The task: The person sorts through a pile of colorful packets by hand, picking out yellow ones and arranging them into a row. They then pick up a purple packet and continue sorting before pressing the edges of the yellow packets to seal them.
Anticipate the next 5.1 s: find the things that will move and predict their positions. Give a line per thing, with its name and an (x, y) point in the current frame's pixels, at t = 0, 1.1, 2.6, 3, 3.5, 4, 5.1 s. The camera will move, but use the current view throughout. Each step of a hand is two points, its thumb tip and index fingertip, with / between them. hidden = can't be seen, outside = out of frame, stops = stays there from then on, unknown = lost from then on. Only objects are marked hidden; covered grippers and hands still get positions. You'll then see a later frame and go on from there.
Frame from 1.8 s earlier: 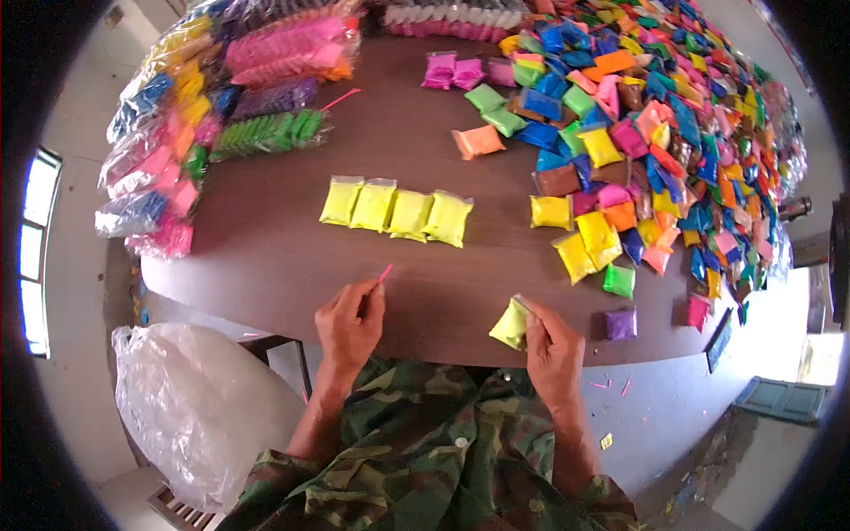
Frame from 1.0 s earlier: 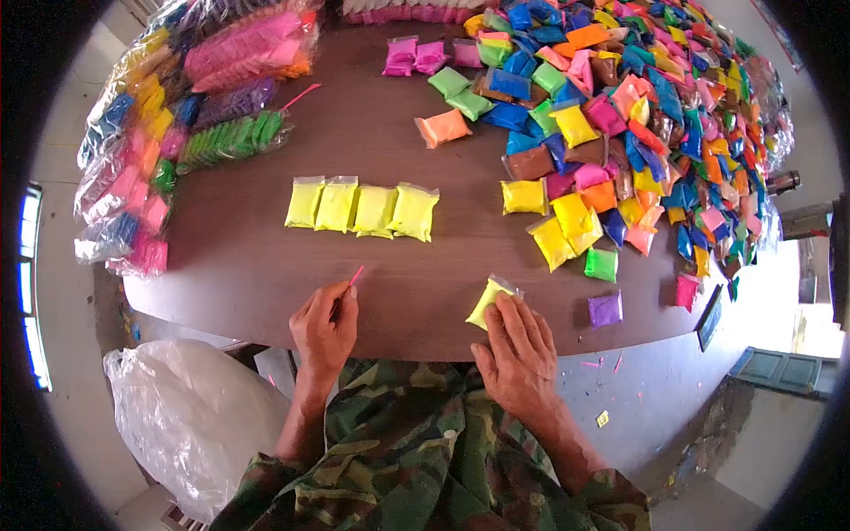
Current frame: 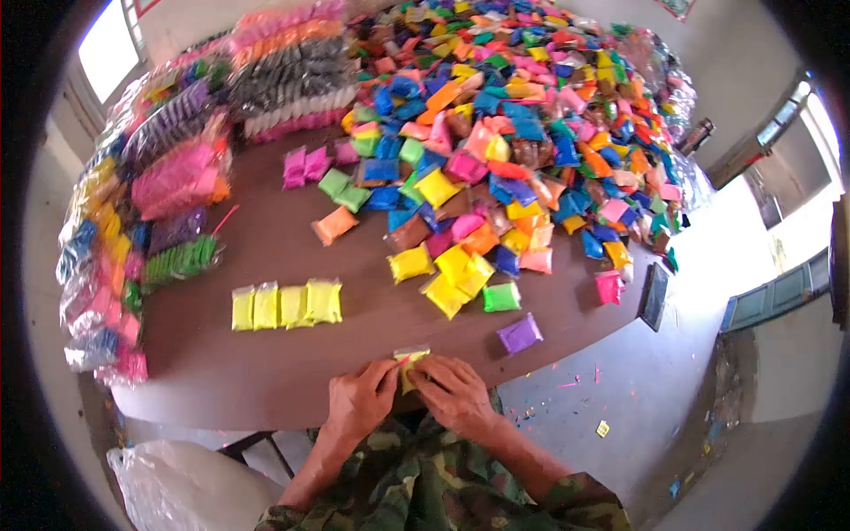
thin pink stick: (401, 362) (411, 337) (378, 362) (374, 358) (377, 364) (396, 364) (400, 347)
left hand: (395, 370)/(392, 367) (399, 342)/(395, 340) (373, 374)/(369, 378) (371, 372)/(364, 378) (376, 373)/(369, 379) (388, 372)/(378, 377) (393, 350)/(382, 354)
right hand: (424, 393)/(413, 374) (416, 391)/(416, 373) (412, 379)/(419, 364) (411, 375)/(418, 362) (407, 379)/(415, 362) (414, 381)/(414, 366) (423, 375)/(414, 366)

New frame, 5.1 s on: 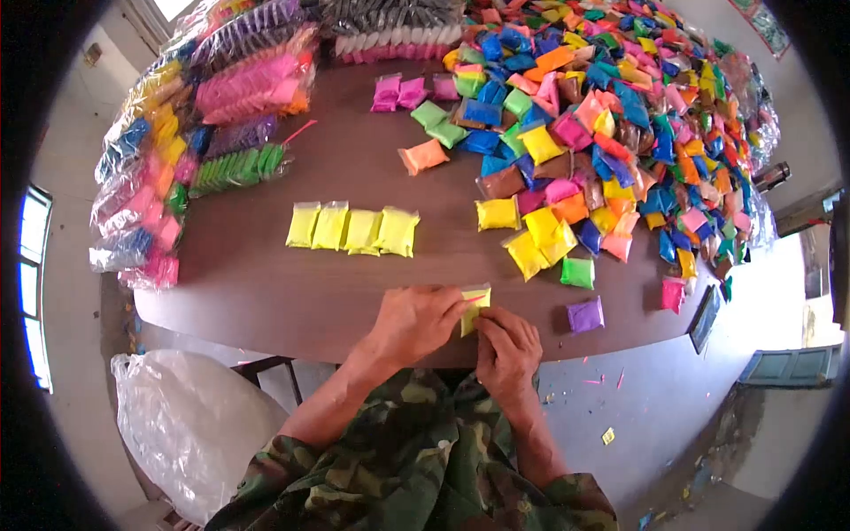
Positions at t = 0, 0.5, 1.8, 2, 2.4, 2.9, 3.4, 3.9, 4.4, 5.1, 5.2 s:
thin pink stick: (471, 299) (472, 285) (458, 300) (453, 281) (452, 281) (491, 307) (497, 307) (470, 280) (354, 292) stops
pale yellow packet: (474, 309) (473, 309) (472, 308) (474, 308) (475, 305) (496, 301) (498, 301) (498, 306) (456, 264) (435, 230) (435, 230)
left hand: (464, 300)/(449, 302) (464, 292)/(446, 292) (453, 308)/(442, 307) (446, 290)/(438, 290) (444, 291)/(439, 285) (481, 318)/(475, 310) (488, 307)/(483, 306) (463, 294)/(457, 291) (351, 304)/(345, 306) stops
right hand: (484, 333)/(480, 322) (488, 333)/(483, 324) (483, 336)/(479, 315) (479, 337)/(479, 315) (474, 334)/(477, 312) (508, 322)/(516, 301) (504, 321)/(514, 307) (499, 323)/(511, 307) (453, 293)/(460, 265) (463, 242)/(471, 218) (478, 216)/(484, 191)

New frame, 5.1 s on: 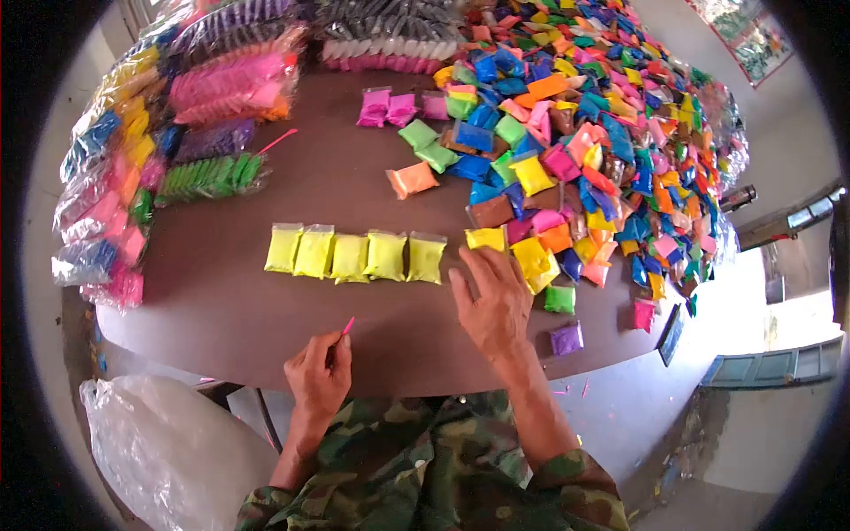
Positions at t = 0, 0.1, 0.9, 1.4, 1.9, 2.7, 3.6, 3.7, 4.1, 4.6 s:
handful of yellow and pink packets: (546, 169) (546, 169) (614, 156) (658, 145) (669, 163) hidden hidden hidden hidden hidden
handful of green and blue packets: hidden hidden (523, 159) (523, 159) (523, 159) (533, 157) (612, 110) (623, 113) (653, 120) (650, 129)
right hand: (457, 274)/(467, 250) (474, 248)/(482, 224) (613, 172)/(612, 152) (649, 157)/(650, 145) (661, 170)/(672, 151) (549, 184)/(555, 155) (607, 126)/(614, 101) (617, 127)/(624, 102) (649, 133)/(658, 116) (617, 121)/(617, 118)

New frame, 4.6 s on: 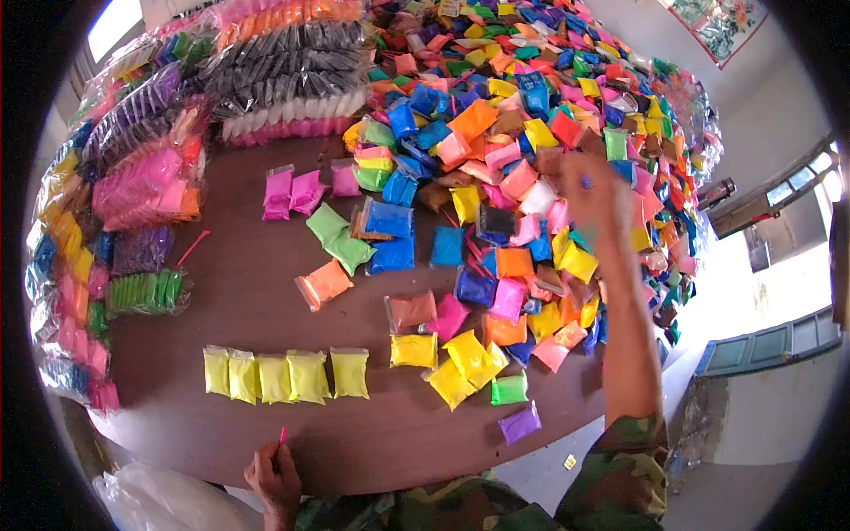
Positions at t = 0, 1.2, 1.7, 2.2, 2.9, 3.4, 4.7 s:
pale yellow packet: hidden (484, 199) (474, 295) (393, 445) (385, 435) (390, 435) (384, 430)
right hand: (568, 168)/(568, 160) (492, 205)/(495, 187) (462, 291)/(472, 278) (398, 474)/(401, 434) (376, 480)/(383, 435) (381, 487)/(387, 441) (370, 479)/(376, 429)

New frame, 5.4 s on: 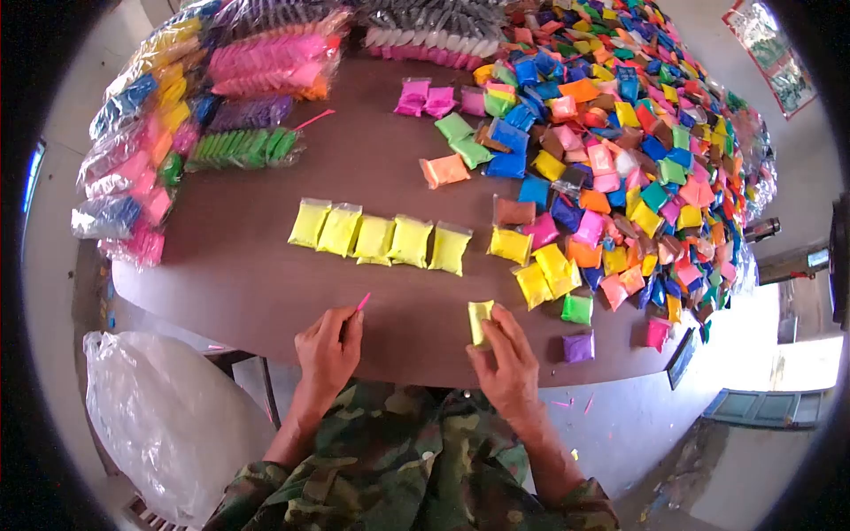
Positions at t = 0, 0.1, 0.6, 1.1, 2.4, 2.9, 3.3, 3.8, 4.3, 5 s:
thin pink stick: (363, 301) (362, 303) (362, 302) (364, 301) (369, 305) (473, 321) (472, 320) (485, 321) (485, 323) (472, 321)
pale yellow packet: (481, 323) (483, 324) (462, 356) (460, 340) (470, 337) (472, 340) stops
left hand: (358, 314)/(353, 314) (357, 314)/(352, 314) (357, 314)/(351, 314) (357, 313)/(352, 313) (363, 317)/(357, 313) (451, 329)/(461, 320) (439, 326)/(455, 317) (452, 329)/(467, 322) (455, 328)/(467, 323) (448, 323)/(456, 320)
right hand: (475, 349)/(486, 323) (480, 348)/(490, 328) (468, 335)/(473, 330) (458, 365)/(463, 336) (453, 372)/(458, 344) (456, 368)/(464, 349) (464, 363)/(466, 350) stops

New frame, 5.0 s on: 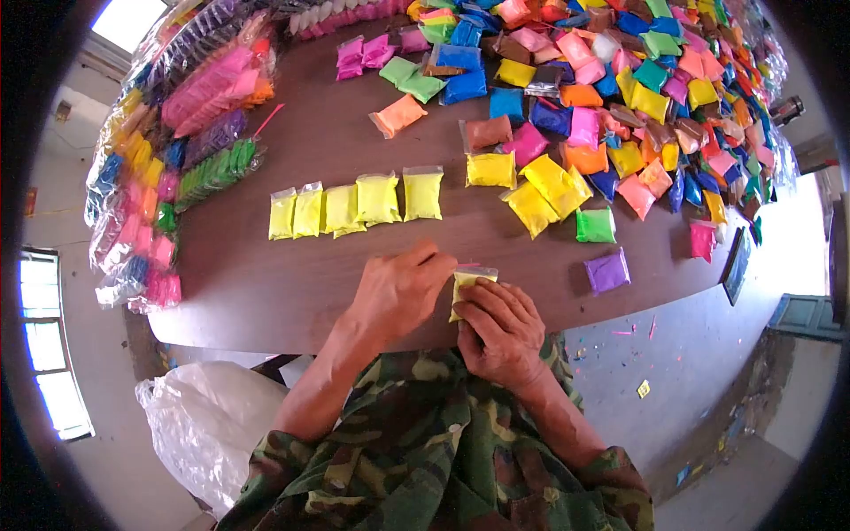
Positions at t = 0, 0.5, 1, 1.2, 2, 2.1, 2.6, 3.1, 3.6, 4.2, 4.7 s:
thin pink stick: (465, 267) (452, 266) (476, 272) (486, 260) (471, 254) (444, 260) (351, 280) stops
pale yellow packet: (473, 292) (473, 293) (472, 294) (473, 295) (472, 292) (472, 287) (471, 287) (489, 220) (413, 191) stops
left hand: (439, 275)/(445, 270) (423, 282)/(427, 276) (447, 284)/(459, 274) (452, 277)/(461, 267) (445, 266)/(446, 260) (424, 270)/(424, 264) (344, 293)/(341, 289) stops
right hand: (467, 320)/(461, 303) (470, 322)/(461, 307) (468, 322)/(461, 304) (467, 321)/(461, 304) (466, 324)/(460, 296) (463, 326)/(458, 295) (469, 317)/(466, 289) (503, 246)/(495, 214) (421, 218)/(407, 198) (470, 263)/(465, 232) (480, 312)/(474, 272)

